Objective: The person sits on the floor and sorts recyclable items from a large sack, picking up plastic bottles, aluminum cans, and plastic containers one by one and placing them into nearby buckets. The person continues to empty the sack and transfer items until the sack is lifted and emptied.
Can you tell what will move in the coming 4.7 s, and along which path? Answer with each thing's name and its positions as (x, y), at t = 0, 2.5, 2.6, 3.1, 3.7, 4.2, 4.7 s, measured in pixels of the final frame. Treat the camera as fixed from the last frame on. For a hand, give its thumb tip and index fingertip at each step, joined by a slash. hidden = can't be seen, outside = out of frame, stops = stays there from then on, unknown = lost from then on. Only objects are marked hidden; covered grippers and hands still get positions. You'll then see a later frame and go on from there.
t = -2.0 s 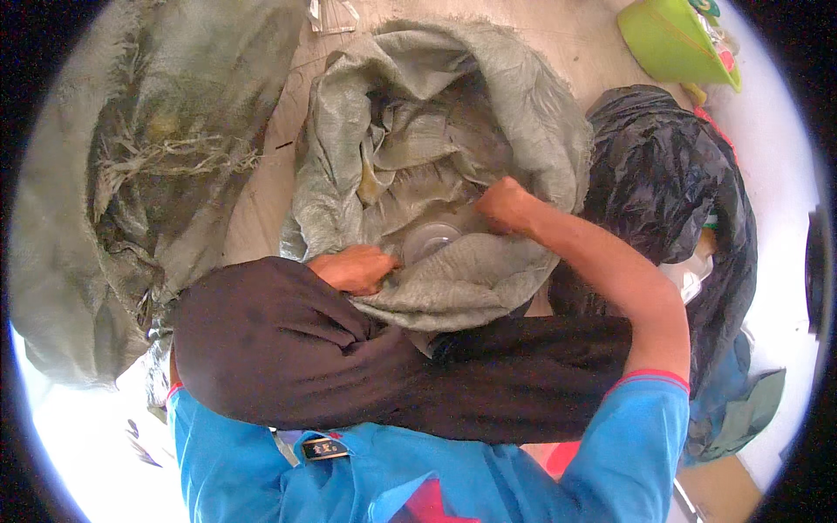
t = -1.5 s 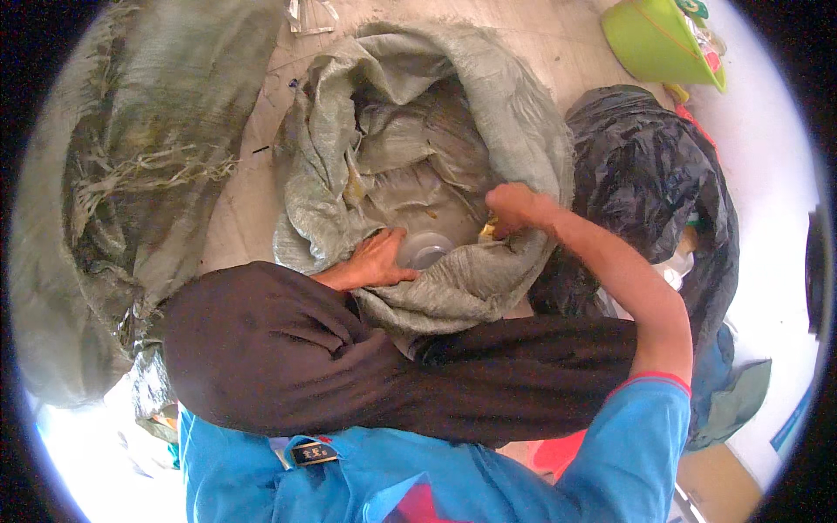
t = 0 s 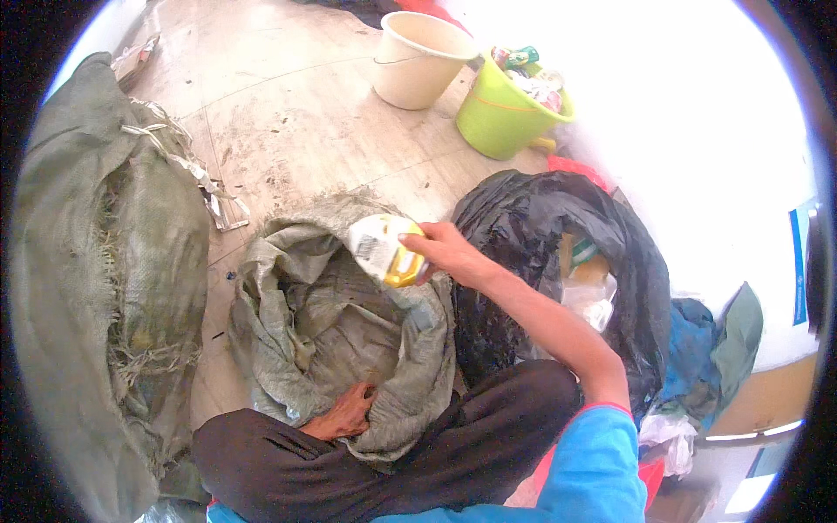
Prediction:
gray-green woven sack: (347, 327) (329, 339) (325, 340) (329, 337) (330, 320) (327, 305) (341, 294)
red soda can: hidden (283, 406) (283, 406) (270, 378) (285, 359) (292, 360) (285, 308)
left hand: (368, 421)/(379, 393) (312, 435)/(313, 426) (311, 435)/(311, 425) (280, 398)/(259, 386) (288, 374)/(272, 334) (302, 375)/(283, 337) (294, 313)/(277, 272)
right hand: (399, 244)/(397, 253) (432, 291)/(429, 279) (416, 304)/(415, 294) (442, 334)/(444, 328) (383, 260)/(397, 245) (376, 202)/(382, 205) (375, 217)/(388, 206)

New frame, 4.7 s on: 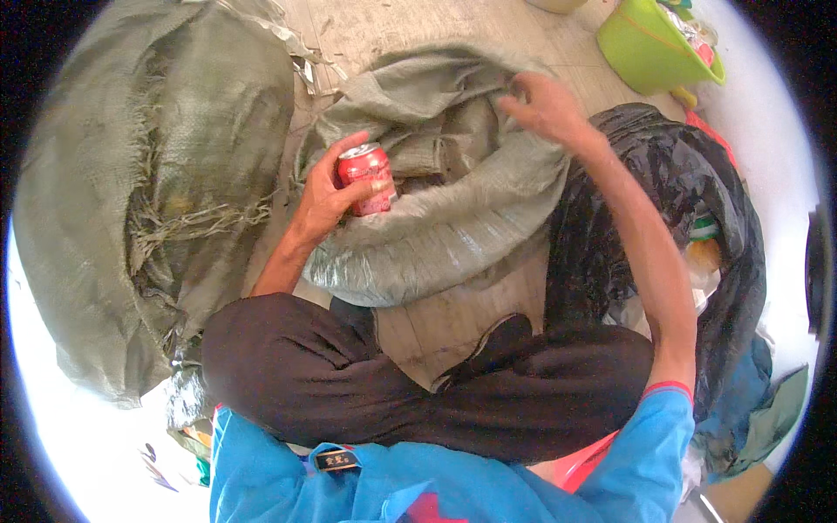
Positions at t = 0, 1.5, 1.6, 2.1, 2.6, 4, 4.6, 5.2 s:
gray-green woven sack: (438, 177) (438, 160) (425, 159) (426, 158) (404, 127) hidden (770, 434) hidden
red soda can: (366, 179) outside outside hidden hidden hidden hidden hidden
left hand: (376, 186)/(366, 139) (327, 195)/(292, 179) (315, 199)/(285, 190) (320, 210)/(296, 195) (258, 211)/(295, 209) unknown

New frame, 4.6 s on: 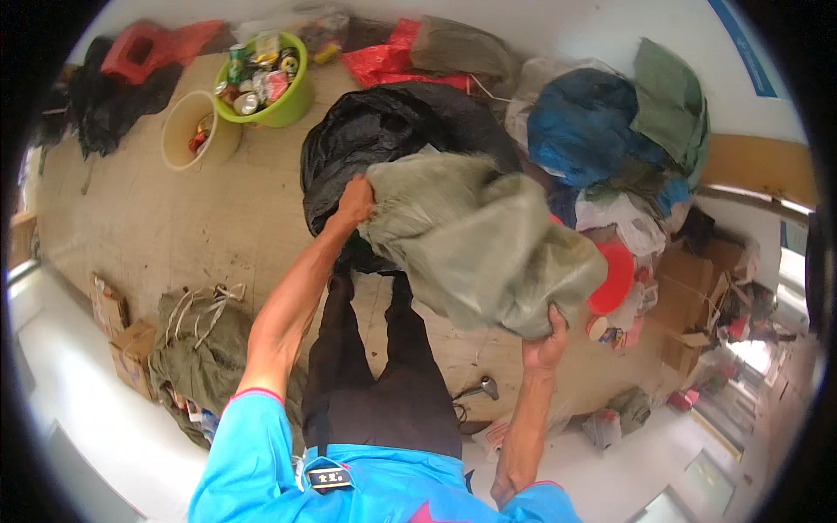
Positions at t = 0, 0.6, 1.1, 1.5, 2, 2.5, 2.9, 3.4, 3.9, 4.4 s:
gray-green woven sack: (477, 242) (458, 205) (462, 214) (431, 227) (410, 233) (459, 238) (462, 238) (475, 264) (430, 312) (489, 330)
left hand: (386, 206)/(385, 175) (431, 231)/(426, 210) (385, 201)/(392, 197) (343, 280)/(344, 273) (253, 251)/(254, 233) (193, 169)/(212, 155) (166, 121)/(187, 105) (135, 100)/(157, 75) (87, 112)/(99, 81) unknown
right hand: (561, 311)/(558, 295) (415, 248)/(422, 244) (423, 256)/(425, 245) (508, 231)/(505, 246) (505, 244)/(500, 247) (588, 261)/(571, 261) (665, 264)/(630, 278) (708, 298)/(678, 303) (754, 334)/(735, 329) unknown

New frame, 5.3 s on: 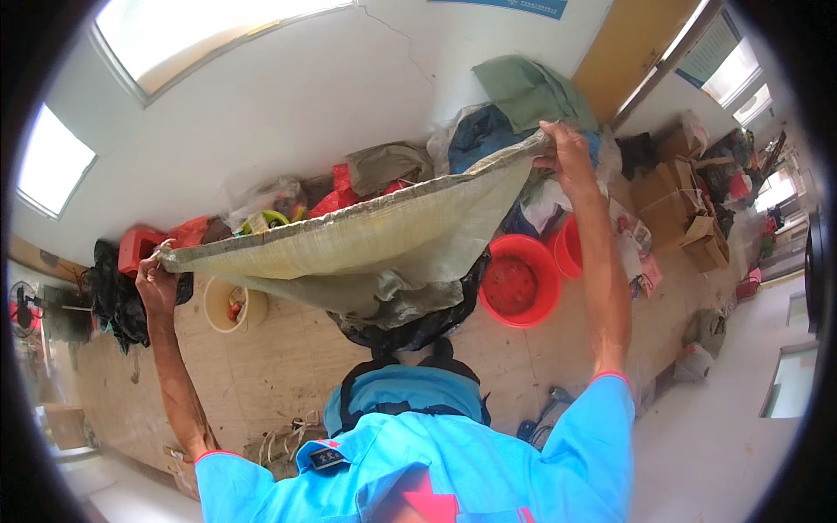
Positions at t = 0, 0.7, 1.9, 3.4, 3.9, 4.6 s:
gray-green woven sack: (373, 242) (384, 204) (357, 220) (360, 190) (309, 199) (329, 229)
left hand: (152, 259)/(163, 243) (119, 250)/(118, 234) (110, 224)/(111, 208) (68, 176)/(67, 159) (76, 196)/(71, 177) (146, 123)/(151, 112)
right hand: (546, 122)/(543, 128) (559, 81)/(554, 85) (551, 91)/(545, 105) (701, 76)/(691, 66) (701, 59)/(693, 59) (623, 16)/(618, 5)

